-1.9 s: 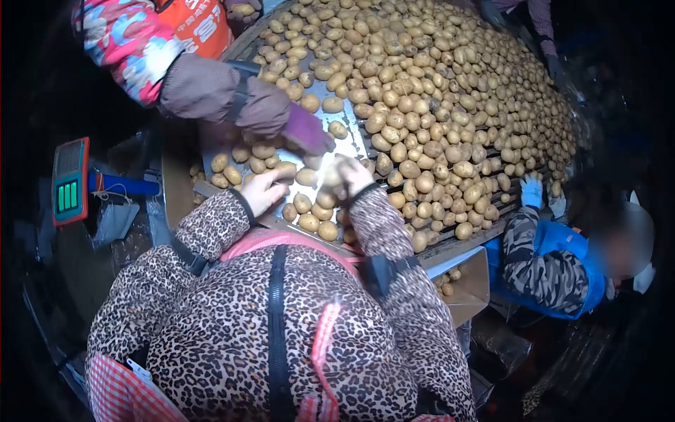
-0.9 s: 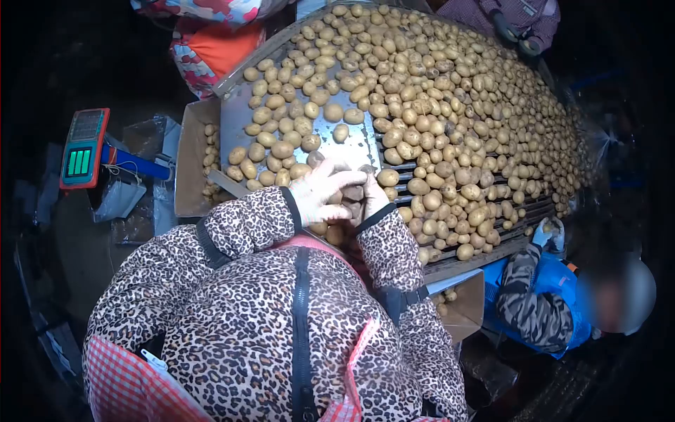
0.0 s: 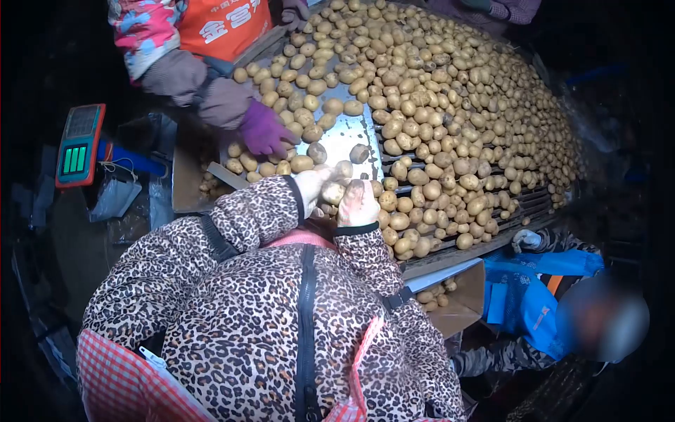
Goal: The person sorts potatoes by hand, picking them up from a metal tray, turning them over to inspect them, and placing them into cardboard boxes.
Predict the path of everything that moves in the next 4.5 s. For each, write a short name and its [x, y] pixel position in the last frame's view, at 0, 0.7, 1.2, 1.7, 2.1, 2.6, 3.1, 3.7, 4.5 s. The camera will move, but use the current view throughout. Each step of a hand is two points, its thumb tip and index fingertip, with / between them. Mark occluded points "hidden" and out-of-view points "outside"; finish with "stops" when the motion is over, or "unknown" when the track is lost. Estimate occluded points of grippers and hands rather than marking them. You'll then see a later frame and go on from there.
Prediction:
long yellow potato: hidden hidden [381, 218] [404, 244] [407, 289] [416, 276] [424, 264] [396, 342] hidden
round yellow potato: [332, 193] [314, 212] hidden hidden hidden hidden hidden hidden hidden
left hand: [333, 169]/[343, 179] [317, 187]/[323, 200] [302, 179]/[308, 153] [375, 217]/[388, 206] [367, 216]/[391, 205] [328, 217]/[351, 207] [338, 221]/[361, 213] [356, 187]/[385, 178] [293, 181]/[311, 161]
right hand: [352, 178]/[352, 179] [308, 219]/[310, 206] [385, 230]/[393, 212] [429, 232]/[403, 213] [428, 279]/[419, 271] [423, 249]/[428, 243] [452, 252]/[436, 234] [412, 338]/[412, 328] [377, 233]/[382, 229]

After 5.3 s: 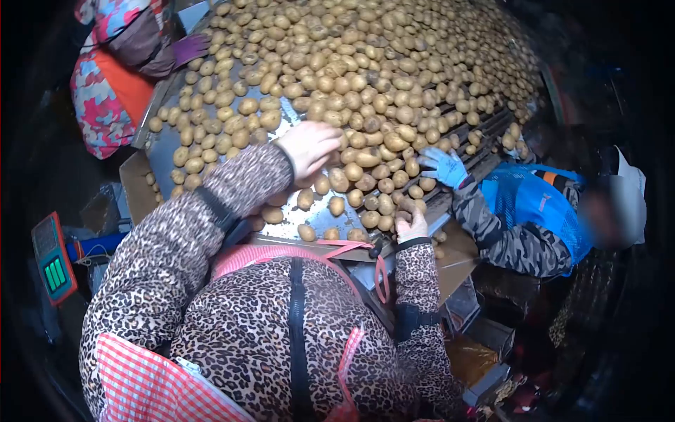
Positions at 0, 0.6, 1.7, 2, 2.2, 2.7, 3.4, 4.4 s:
handful of small potatoes: [405, 210] [400, 201] [397, 231] [435, 259] [434, 299] hidden hidden hidden
left hand: [325, 158]/[338, 143] [301, 190]/[323, 178] [307, 220]/[325, 206] [335, 226]/[363, 214] [333, 210]/[355, 190] [321, 202]/[342, 187] [246, 221]/[254, 200] [324, 236]/[319, 194]
right hand: [396, 218]/[399, 203] [397, 218]/[407, 191] [433, 217]/[411, 195] [448, 254]/[445, 236] [455, 293]/[443, 284] [473, 330]/[467, 322] [348, 161]/[371, 141] [325, 201]/[309, 197]

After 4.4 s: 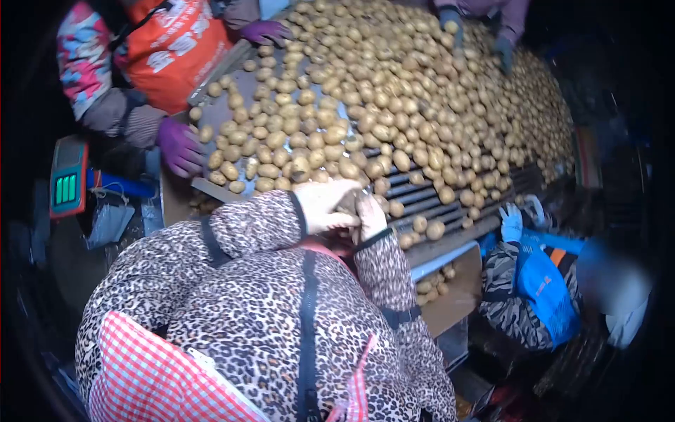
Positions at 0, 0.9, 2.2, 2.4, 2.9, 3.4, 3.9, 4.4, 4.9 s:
large oval potato: hidden hidden hidden hidden hidden [444, 202] [437, 202] [462, 305] hidden
blemished yellow potato: [351, 204] [372, 215] hidden hidden hidden hidden hidden hidden hidden
left hand: [351, 223]/[356, 186] [343, 217]/[353, 204] [353, 235]/[361, 221] [339, 214]/[343, 176] [326, 208]/[329, 193] [306, 181]/[327, 161] [308, 194]/[325, 177] [373, 222]/[401, 208] [291, 188]/[312, 172]
right hand: [360, 194]/[344, 190] [398, 203]/[379, 201] [366, 216]/[369, 211] [433, 200]/[444, 195] [335, 213]/[338, 189] [436, 195]/[442, 195] [449, 199]/[438, 186] [466, 296]/[469, 294] [437, 243]/[447, 231]

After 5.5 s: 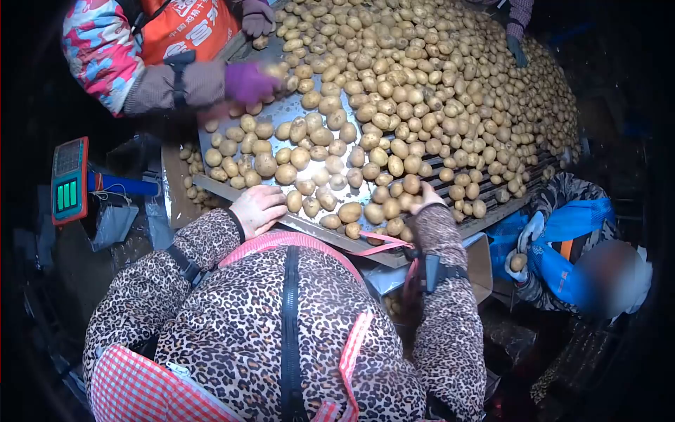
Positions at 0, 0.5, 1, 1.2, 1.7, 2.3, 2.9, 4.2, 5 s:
large tan potato: hidden hidden hidden hidden hidden [255, 156] [420, 262] [426, 360] hidden
left hand: [273, 222]/[286, 209] [304, 214]/[326, 195] [266, 165]/[276, 149] [247, 219]/[255, 206] [255, 207]/[263, 191] [240, 135]/[266, 139] [327, 188]/[339, 172] [305, 203]/[322, 197] [276, 217]/[288, 200]
right hand: [408, 206]/[421, 185] [361, 221]/[388, 190] [368, 147]/[375, 130] [384, 114]/[409, 98] [298, 183]/[302, 150] [317, 203]/[326, 168] [441, 250]/[430, 240] [427, 358]/[426, 345] [402, 192]/[419, 177]

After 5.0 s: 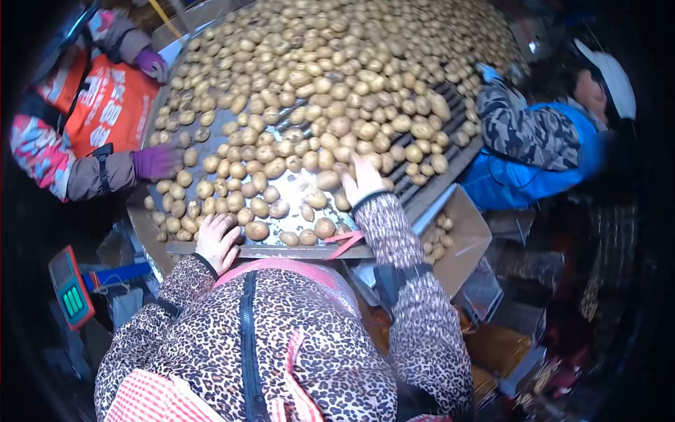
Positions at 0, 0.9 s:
right hand: [342, 175]/[352, 153] [306, 180]/[317, 149]

